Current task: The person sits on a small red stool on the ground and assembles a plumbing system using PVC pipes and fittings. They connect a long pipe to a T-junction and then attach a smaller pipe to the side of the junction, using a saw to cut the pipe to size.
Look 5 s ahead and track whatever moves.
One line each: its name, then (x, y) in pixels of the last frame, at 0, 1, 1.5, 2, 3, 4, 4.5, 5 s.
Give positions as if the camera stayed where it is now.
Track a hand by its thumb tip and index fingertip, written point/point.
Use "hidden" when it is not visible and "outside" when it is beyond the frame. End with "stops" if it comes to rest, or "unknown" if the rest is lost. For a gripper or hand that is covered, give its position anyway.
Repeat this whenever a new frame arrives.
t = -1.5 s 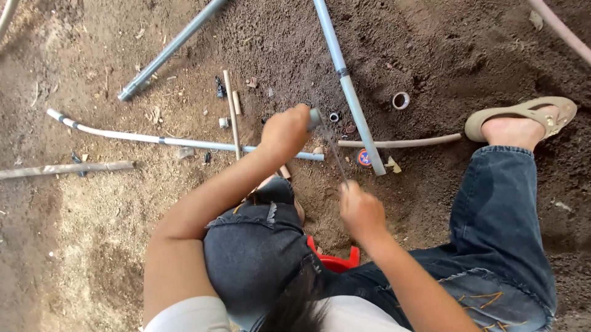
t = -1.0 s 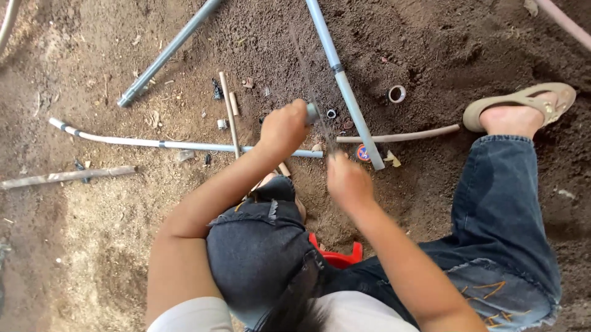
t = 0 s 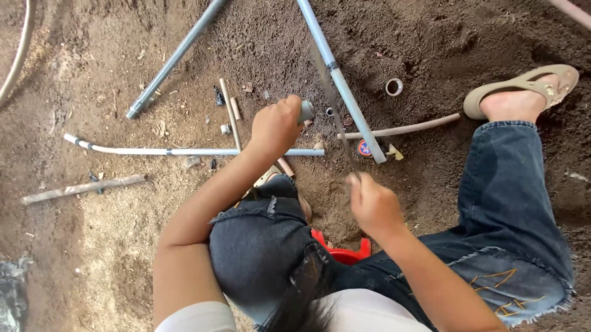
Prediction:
short grey PVC pipe fitting: (306, 111) (303, 105) (282, 98) (322, 131) (309, 127) (302, 117) (308, 120) (324, 133)
saw blade with black grip: (331, 103) (313, 100) (310, 123) (321, 92) (313, 104) (303, 89) (307, 91) (321, 87)
left hand: (299, 127)/(292, 117) (301, 119)/(293, 111) (281, 114)/(272, 102) (314, 138)/(310, 131) (305, 136)/(300, 127) (298, 128)/(289, 117) (303, 127)/(297, 124) (314, 142)/(308, 133)
right hand: (352, 181)/(349, 185) (330, 156)/(329, 165) (330, 176)/(331, 181) (332, 157)/(333, 167) (326, 163)/(327, 173) (329, 168)/(330, 170) (318, 149)/(321, 151) (328, 148)/(332, 152)

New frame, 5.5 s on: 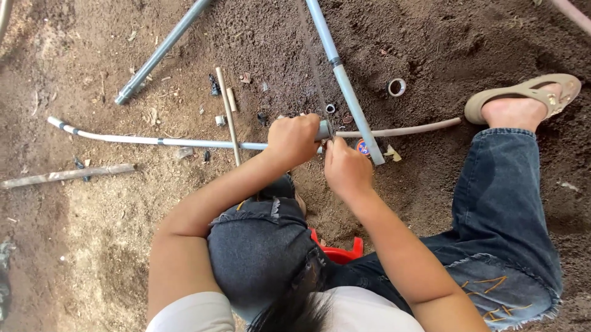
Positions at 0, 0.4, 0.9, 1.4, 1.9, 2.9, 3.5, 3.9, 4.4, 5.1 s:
short grey PVC pipe fitting: (323, 130) (326, 132) (316, 121) (319, 124) (320, 126) (295, 110) (287, 113) (287, 111) (247, 66) (339, 120)
saw blade with black grip: (320, 81) (320, 76) (319, 94) (312, 84) (314, 83) (317, 117) (335, 137) (347, 149) (360, 164) (347, 76)
left hand: (315, 139)/(308, 131) (316, 141)/(311, 133) (310, 132)/(300, 126) (308, 132)/(305, 130) (312, 136)/(307, 130) (294, 125)/(285, 122) (289, 127)/(279, 122) (287, 126)/(278, 120) (255, 82)/(241, 78) (330, 134)/(321, 121)
right hand: (325, 146)/(331, 152) (330, 147)/(332, 153) (338, 171)/(333, 177) (333, 156)/(333, 163) (330, 155)/(334, 158) (327, 161)/(328, 169) (329, 182)/(334, 186) (330, 177)/(335, 181) (374, 204)/(377, 203) (366, 178)/(359, 177)

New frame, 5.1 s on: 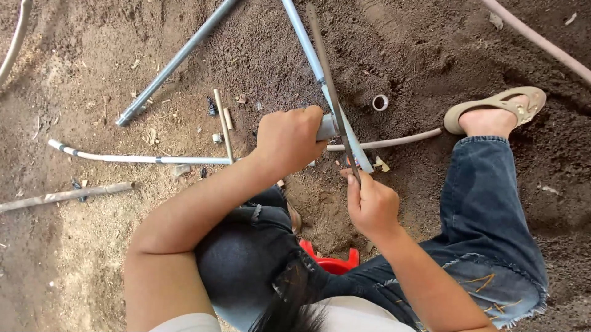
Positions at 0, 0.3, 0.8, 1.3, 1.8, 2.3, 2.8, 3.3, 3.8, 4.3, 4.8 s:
short grey PVC pipe fitting: (326, 127) (322, 121) (293, 89) (275, 89) (328, 129) (337, 137) (309, 126) (317, 139) (319, 143) (317, 136) (305, 117)
saw blade with black grip: (331, 88) (325, 94) (309, 118) (319, 170) (385, 79) (378, 76) (501, 86) (389, 92) (371, 98) (366, 95) (324, 129)
left hand: (319, 140)/(309, 129) (310, 129)/(304, 124) (280, 91)/(279, 97) (264, 94)/(262, 99) (313, 125)/(312, 125) (326, 125)/(322, 128) (320, 130)/(314, 124) (335, 164)/(331, 138) (335, 164)/(339, 136) (323, 154)/(328, 131) (307, 132)/(302, 109)
right hand: (353, 178)/(347, 179) (348, 183)/(340, 184) (322, 177)/(325, 195) (337, 216)/(341, 212) (348, 152)/(348, 144) (346, 144)/(348, 144) (442, 132)/(440, 139) (366, 166)/(361, 169) (359, 175)/(356, 176) (367, 171)/(354, 174) (347, 184)/(344, 182)

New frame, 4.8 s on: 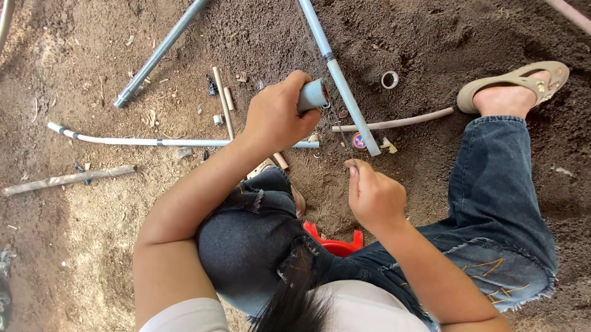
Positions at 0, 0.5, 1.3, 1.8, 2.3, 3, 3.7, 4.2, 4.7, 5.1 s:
short grey PVC pipe fitting: (312, 96) (288, 78) (311, 97) (315, 103) (319, 101) (276, 58) (309, 90) (304, 89) (304, 95) (315, 116)
saw blade with black grip: (332, 109) (324, 133) (328, 112) (322, 81) (330, 71) (311, 92) (308, 25) (303, 39) (358, 30) (377, 39)
left hand: (314, 113)/(309, 88) (292, 97)/(281, 74) (309, 115)/(303, 89) (310, 122)/(303, 102) (316, 117)/(311, 96) (293, 85)/(285, 74) (312, 108)/(302, 86) (309, 105)/(298, 84) (310, 111)/(305, 91) (321, 124)/(322, 103)
right hand: (356, 167)/(352, 166) (354, 184)/(350, 181) (346, 159)/(343, 159) (329, 136)/(332, 137) (337, 134)/(337, 132) (325, 137)/(326, 146) (328, 120)/(332, 122) (321, 119)/(325, 119) (350, 115)/(330, 120) (345, 113)/(339, 109)

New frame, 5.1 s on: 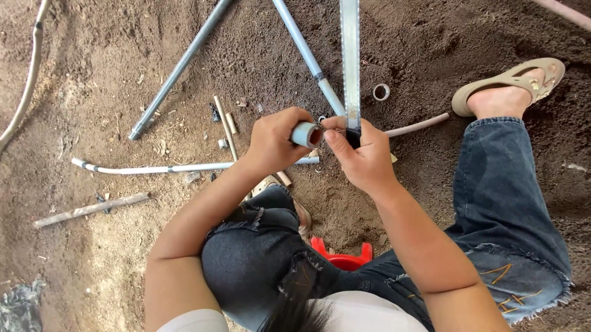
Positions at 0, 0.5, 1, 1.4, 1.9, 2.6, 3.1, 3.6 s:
short grey PVC pipe fitting: (306, 135) (313, 142) (320, 146) (320, 148) (325, 145) (307, 126) (300, 119) (298, 115)
saw blade with black grip: (350, 63) (344, 71) (369, 74) (366, 80) (374, 80) (313, 97) (296, 113) (307, 121)
left hand: (313, 142)/(311, 122) (331, 161)/(325, 129) (312, 146)/(335, 130) (309, 140)/(337, 133) (325, 158)/(338, 111) (310, 134)/(304, 115) (299, 125)/(287, 114) (304, 119)/(283, 119)
right hand: (328, 132)/(323, 128) (326, 135)/(325, 130) (337, 141)/(336, 136) (324, 155)/(339, 138) (328, 150)/(340, 134) (345, 165)/(336, 161) (340, 177)/(339, 173) (334, 174)/(331, 165)

